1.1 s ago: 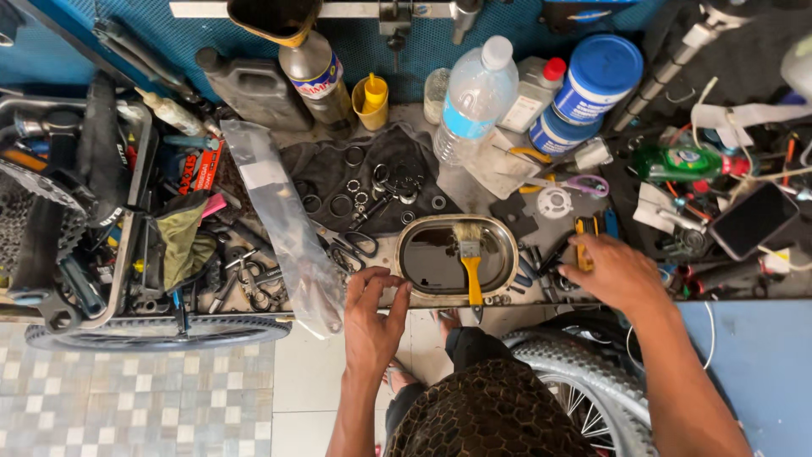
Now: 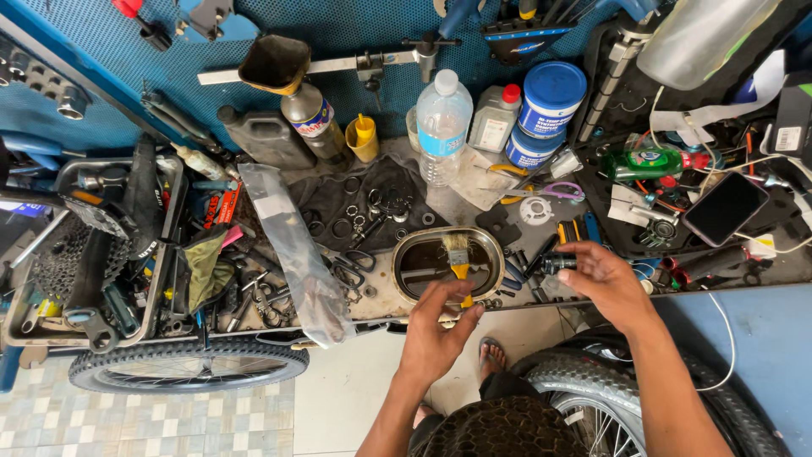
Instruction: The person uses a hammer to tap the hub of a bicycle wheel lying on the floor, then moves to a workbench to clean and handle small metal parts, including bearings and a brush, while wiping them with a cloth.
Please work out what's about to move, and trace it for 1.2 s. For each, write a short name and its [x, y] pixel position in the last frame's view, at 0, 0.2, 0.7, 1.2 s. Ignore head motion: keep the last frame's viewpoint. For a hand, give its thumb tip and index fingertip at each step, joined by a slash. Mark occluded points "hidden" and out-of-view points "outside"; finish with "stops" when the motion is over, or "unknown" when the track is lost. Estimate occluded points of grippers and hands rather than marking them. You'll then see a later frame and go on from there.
black cylindrical freehub body: [557, 264] [542, 273] [452, 297] [421, 330]
left hand: [479, 310]/[471, 285] [506, 313]/[483, 260] [462, 318]/[450, 273] [404, 347]/[434, 304]
right hand: [562, 278]/[560, 254] [553, 292]/[542, 255] [466, 322]/[465, 277] [445, 364]/[443, 343]

